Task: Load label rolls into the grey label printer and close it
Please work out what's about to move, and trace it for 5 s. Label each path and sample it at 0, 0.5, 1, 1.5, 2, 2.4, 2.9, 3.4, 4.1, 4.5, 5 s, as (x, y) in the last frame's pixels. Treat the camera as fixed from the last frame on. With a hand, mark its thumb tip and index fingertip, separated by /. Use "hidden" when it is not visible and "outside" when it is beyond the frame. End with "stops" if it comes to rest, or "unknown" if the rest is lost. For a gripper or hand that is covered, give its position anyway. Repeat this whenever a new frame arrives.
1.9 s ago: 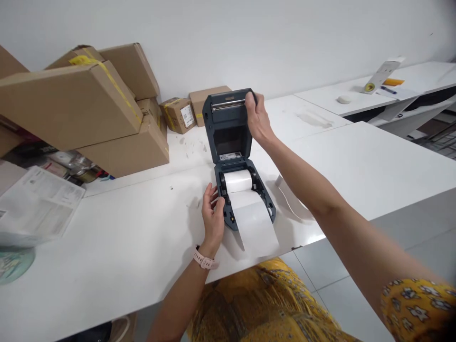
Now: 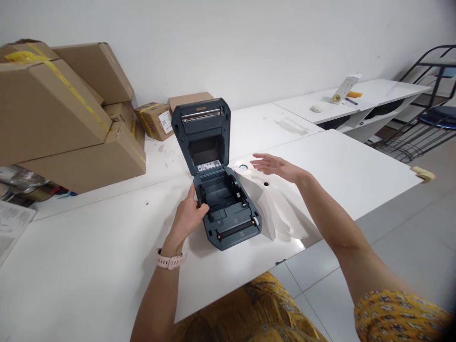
grey label printer with hinged lid: (214, 171) (214, 171) (214, 171) (214, 171) (214, 171) (214, 171) (214, 171) (214, 171) (214, 171) (213, 170) (225, 203)
small narrow white paper roll: (266, 187) (244, 194) (223, 201) stops
left hand: (205, 207)/(193, 184) (206, 208)/(197, 184) (206, 208)/(198, 184) (206, 207)/(199, 184) (208, 204)/(196, 184) (208, 204)/(196, 183) (208, 204)/(196, 183) (209, 203)/(196, 184) (212, 200)/(199, 184) (209, 215)/(194, 197) (223, 279)/(225, 258)

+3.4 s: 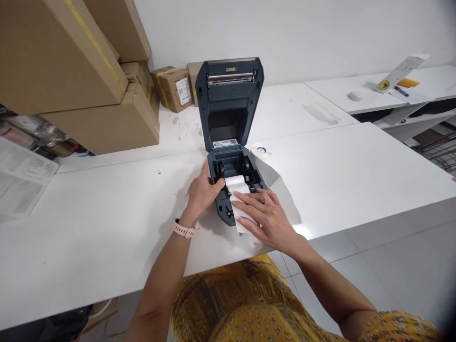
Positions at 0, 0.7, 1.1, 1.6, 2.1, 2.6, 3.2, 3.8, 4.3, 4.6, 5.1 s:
grey label printer with hinged lid: (230, 144) (230, 144) (228, 146) (240, 180) (239, 177) (239, 180) (239, 180) (242, 176) (235, 151) (232, 147) (232, 147)
left hand: (221, 179)/(209, 159) (225, 177)/(212, 160) (221, 191)/(206, 171) (232, 249)/(238, 231) (236, 224)/(241, 205) (261, 222)/(261, 241) (214, 205)/(223, 219) (205, 183)/(204, 173) (221, 195)/(228, 186) (219, 194)/(227, 185) (214, 188)/(222, 186)
right hand: (240, 218)/(230, 205) (250, 211)/(237, 196) (274, 14)/(236, 55) (269, 201)/(252, 188) (268, 205)/(253, 191) (270, 205)/(254, 193) (251, 205)/(244, 194) (268, 211)/(267, 168) (268, 46)/(250, 36) (245, 146)/(236, 148) (241, 185)/(227, 179)

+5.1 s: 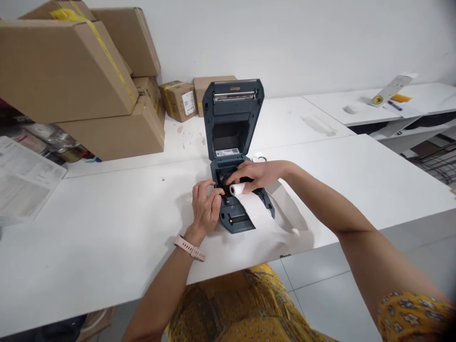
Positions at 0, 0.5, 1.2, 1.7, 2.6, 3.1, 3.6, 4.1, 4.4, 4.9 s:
grey label printer with hinged lid: (235, 156) (235, 156) (235, 156) (235, 156) (235, 156) (235, 156) (235, 156) (235, 156) (230, 155) (242, 185)
large wide white label roll: (260, 160) (260, 160) (263, 163) (266, 148) (235, 180) (235, 179) (235, 179) (235, 179) (235, 179) hidden
small narrow white paper roll: (239, 189) (300, 177) (283, 184) stops
left hand: (217, 196)/(225, 194) (213, 195)/(224, 195) (214, 194)/(224, 196) (213, 194)/(224, 196) (213, 195)/(224, 197) (213, 195)/(223, 197) (214, 195)/(224, 196) (216, 194)/(223, 192) (194, 196)/(201, 190) (229, 217)/(239, 194)
right hand: (243, 193)/(230, 187) (302, 184)/(297, 175) (267, 173)/(257, 153) (263, 154)/(253, 139) (227, 195)/(221, 175) (242, 242)/(232, 208) (239, 244)/(230, 207) (265, 194)/(249, 166) (267, 55)/(241, 75) (277, 212)/(260, 195)

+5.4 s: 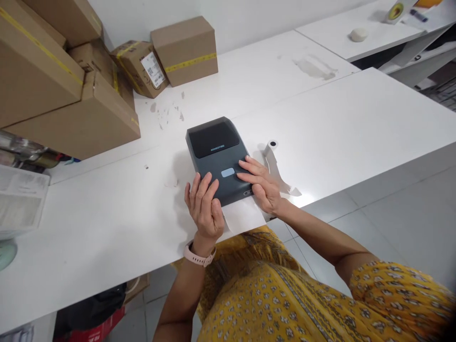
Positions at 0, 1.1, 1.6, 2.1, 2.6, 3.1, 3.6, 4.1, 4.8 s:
grey label printer with hinged lid: (219, 161) (220, 165) (220, 165) (220, 165) (220, 165) (220, 165) (220, 164) (207, 130) (204, 129)
left hand: (213, 202)/(218, 182) (249, 216)/(243, 220) (174, 197)/(188, 207) (180, 173)/(187, 169) (198, 193)/(192, 175) (206, 200)/(193, 181) (196, 201)/(189, 176) (196, 161)/(188, 154) (200, 170)/(197, 160)
right hand: (254, 187)/(240, 175) (255, 184)/(235, 178) (237, 181)/(225, 175) (255, 179)/(237, 162) (238, 191)/(226, 176) (238, 176)/(229, 171) (250, 169)/(237, 146) outside/(176, 29) (219, 167)/(204, 152)

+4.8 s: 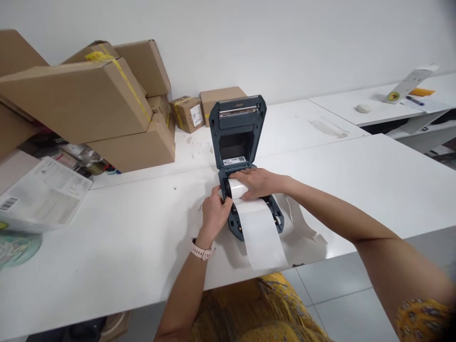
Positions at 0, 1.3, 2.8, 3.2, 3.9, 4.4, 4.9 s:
grey label printer with hinged lid: (241, 165) (241, 165) (241, 165) (241, 165) (241, 165) (252, 187) (249, 194)
large wide white label roll: (240, 186) (271, 167) stops
small narrow white paper roll: hidden (294, 189) (243, 194) stops
left hand: (226, 198)/(224, 188) (226, 198)/(224, 187) (228, 198)/(223, 188) (235, 195)/(225, 184) (251, 213)/(236, 190) (269, 261)/(279, 256) (252, 249)/(253, 222)
right hand: (243, 198)/(231, 182) (297, 188)/(288, 174) (256, 225)/(245, 218) (258, 232)/(247, 222) (287, 150)/(275, 134) (286, 164)/(263, 160) (274, 217)/(259, 200)

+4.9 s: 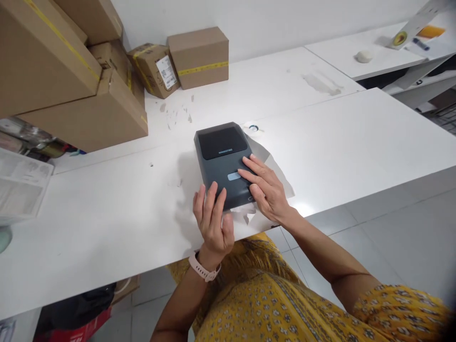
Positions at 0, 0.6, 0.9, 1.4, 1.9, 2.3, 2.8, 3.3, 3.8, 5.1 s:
grey label printer with hinged lid: (227, 165) (226, 166) (226, 166) (226, 166) (228, 161) (216, 137) (216, 132) stops
large wide white label roll: (253, 132) (253, 132) (253, 132) (253, 132) (253, 132) (253, 132) (253, 132) (253, 132) (253, 132) (248, 116)
small narrow white paper roll: (226, 168) (226, 168) (226, 168) (226, 168) (226, 168) (226, 168) (226, 168) (225, 165) (328, 142) (264, 155)
left hand: (228, 220)/(228, 194) (238, 218)/(242, 229) (250, 205)/(254, 220) (182, 177)/(194, 187) (196, 169)/(200, 165) (209, 172)/(200, 162) (213, 167)/(199, 150) (205, 170)/(197, 145) stops
right hand: (252, 186)/(235, 170) (254, 185)/(236, 175) (254, 185)/(237, 176) (232, 189)/(232, 182) (256, 199)/(258, 155) (234, 34)/(214, 19) (215, 115)/(212, 115) (227, 164)/(216, 169) (326, 153)/(313, 139) (243, 139)/(231, 120)

